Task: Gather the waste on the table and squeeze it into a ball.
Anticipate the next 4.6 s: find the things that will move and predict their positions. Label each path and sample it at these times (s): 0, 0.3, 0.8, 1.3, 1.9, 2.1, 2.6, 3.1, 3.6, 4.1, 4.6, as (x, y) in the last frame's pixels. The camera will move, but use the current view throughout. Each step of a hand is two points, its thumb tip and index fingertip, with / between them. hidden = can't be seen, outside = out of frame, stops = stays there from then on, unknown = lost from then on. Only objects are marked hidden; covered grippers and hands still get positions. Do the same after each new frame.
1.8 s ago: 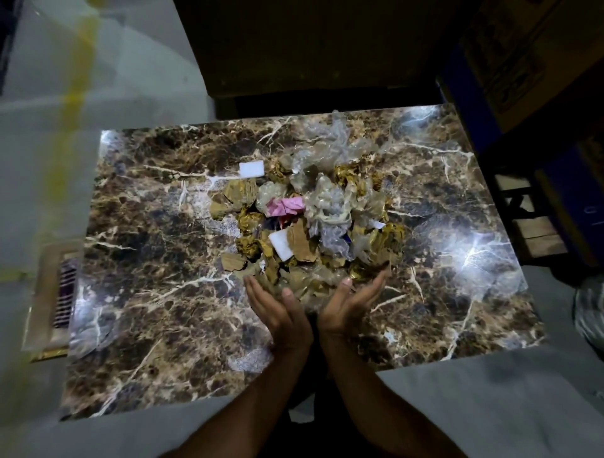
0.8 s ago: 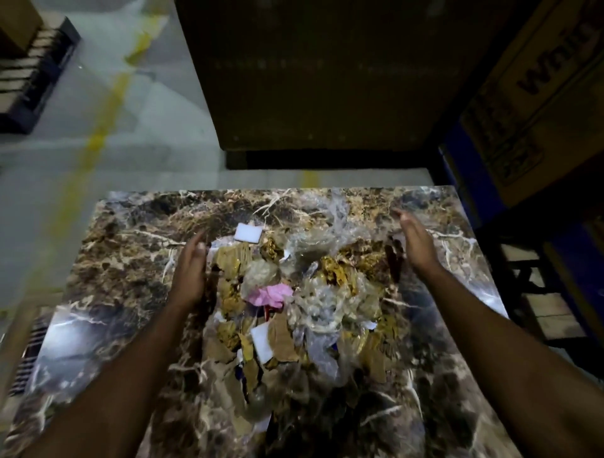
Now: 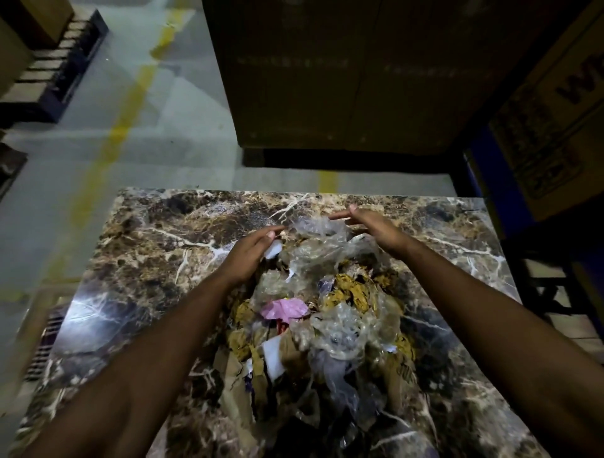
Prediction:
crumpled clear plastic wrap: (319, 255) (337, 258) (337, 258) (337, 258) (337, 258) (337, 258) (334, 241) (334, 221) (411, 252) (439, 292) (363, 330)
pile of brown cardboard and paper scraps: (311, 335) (312, 338) (304, 346) (308, 360) (334, 355) (322, 341) stops
left hand: (274, 232)/(286, 227) (255, 233)/(268, 223) (203, 292)/(222, 268) (219, 333)/(235, 301) (248, 293)/(248, 269) (308, 252)/(300, 225) (317, 254)/(320, 225) (324, 224)/(310, 190) (360, 407)/(368, 295) (343, 348)/(342, 330) (339, 322)/(310, 269)
right hand: (351, 205)/(331, 219) (381, 200)/(352, 209) (401, 269)/(388, 236) (467, 358)/(454, 318) (457, 276)/(445, 255) (400, 219)/(394, 204) (348, 232)/(352, 236) (345, 221)/(338, 201) (402, 259)/(429, 239) (432, 302)/(457, 282) (375, 346)/(390, 279)

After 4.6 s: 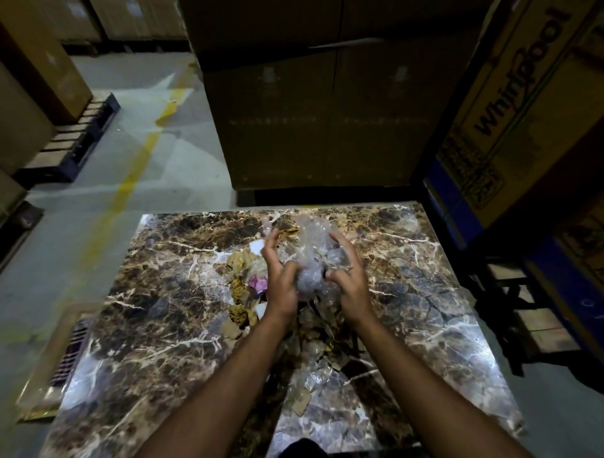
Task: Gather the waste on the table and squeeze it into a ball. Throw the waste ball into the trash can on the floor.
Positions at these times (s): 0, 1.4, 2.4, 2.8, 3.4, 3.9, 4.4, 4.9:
crumpled clear plastic wrap: (316, 263) (410, 249) (309, 261) (277, 297) outside outside outside outside
left hand: (301, 259)/(282, 230) (308, 228)/(309, 222) (285, 236)/(306, 236) (242, 288)/(265, 270) outside outside outside outside
right hand: (323, 270)/(331, 232) (393, 254)/(416, 237) (338, 234)/(318, 229) (283, 284)/(286, 245) outside outside outside outside

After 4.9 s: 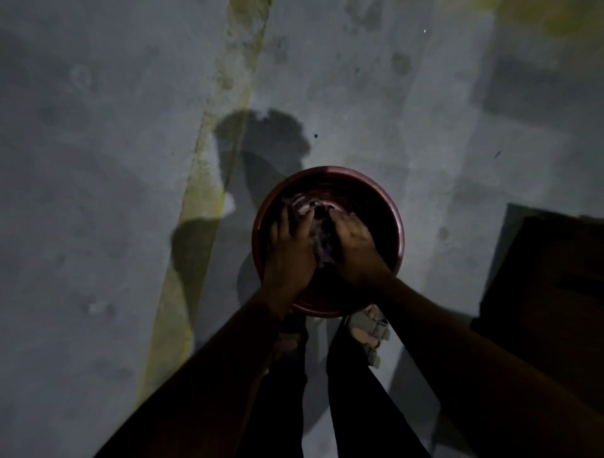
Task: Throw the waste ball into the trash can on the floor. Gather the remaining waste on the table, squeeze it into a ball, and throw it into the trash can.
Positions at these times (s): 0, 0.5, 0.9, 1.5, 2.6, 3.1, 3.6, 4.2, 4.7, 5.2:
crumpled clear plastic wrap: (322, 236) (336, 266) hidden hidden hidden hidden hidden hidden hidden hidden
left hand: (309, 244)/(310, 208) (305, 286)/(304, 220) unknown
right hand: (321, 255)/(332, 214) (348, 291)/(359, 225) unknown

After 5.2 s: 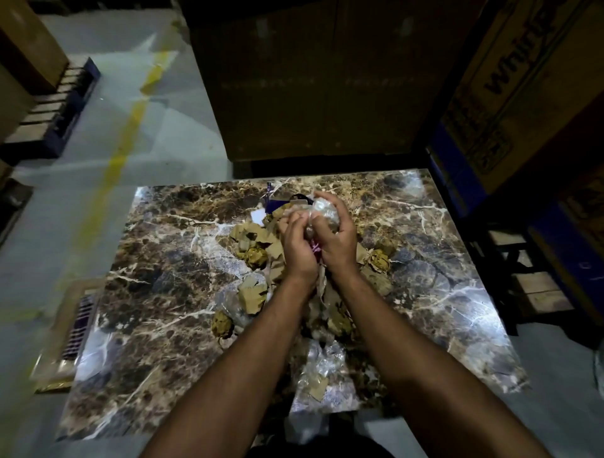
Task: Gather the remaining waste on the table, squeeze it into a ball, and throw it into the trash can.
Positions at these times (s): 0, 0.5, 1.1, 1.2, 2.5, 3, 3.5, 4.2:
bunch of pink and purple wrappers: (317, 229) (314, 255) (330, 248) (332, 246) (303, 219) (311, 225) (320, 232) (340, 244)
left hand: (306, 214)/(308, 213) (292, 237)/(300, 227) (310, 248)/(300, 200) (322, 256)/(308, 200) unknown
right hand: (315, 215)/(318, 195) (314, 237)/(320, 223) (337, 225)/(336, 213) (336, 223)/(334, 212) (332, 197)/(337, 182) unknown

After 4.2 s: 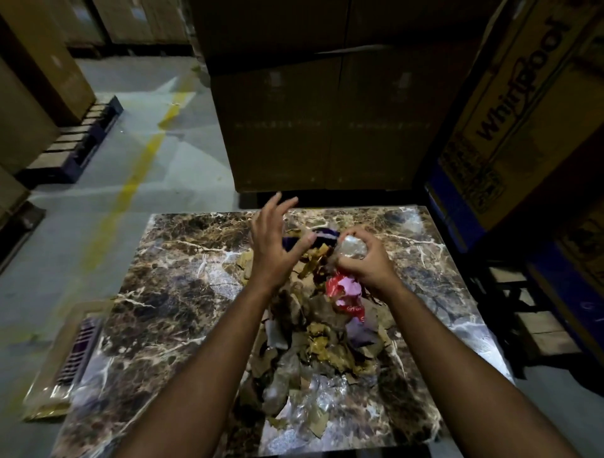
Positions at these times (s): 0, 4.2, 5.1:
bunch of pink and purple wrappers: (343, 274) outside outside
left hand: (312, 232)/(297, 199) outside outside
right hand: (335, 263)/(338, 241) outside outside

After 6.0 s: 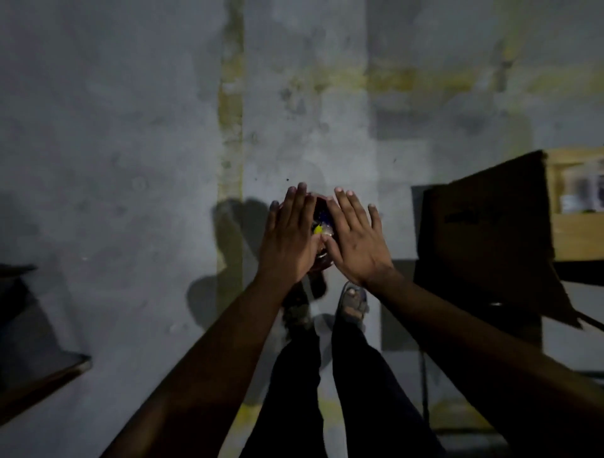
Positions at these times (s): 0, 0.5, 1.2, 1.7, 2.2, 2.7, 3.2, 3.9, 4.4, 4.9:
left hand: (319, 234)/(308, 193) outside outside outside outside outside outside outside outside outside
right hand: (327, 232)/(333, 198) outside outside outside outside outside outside outside outside outside

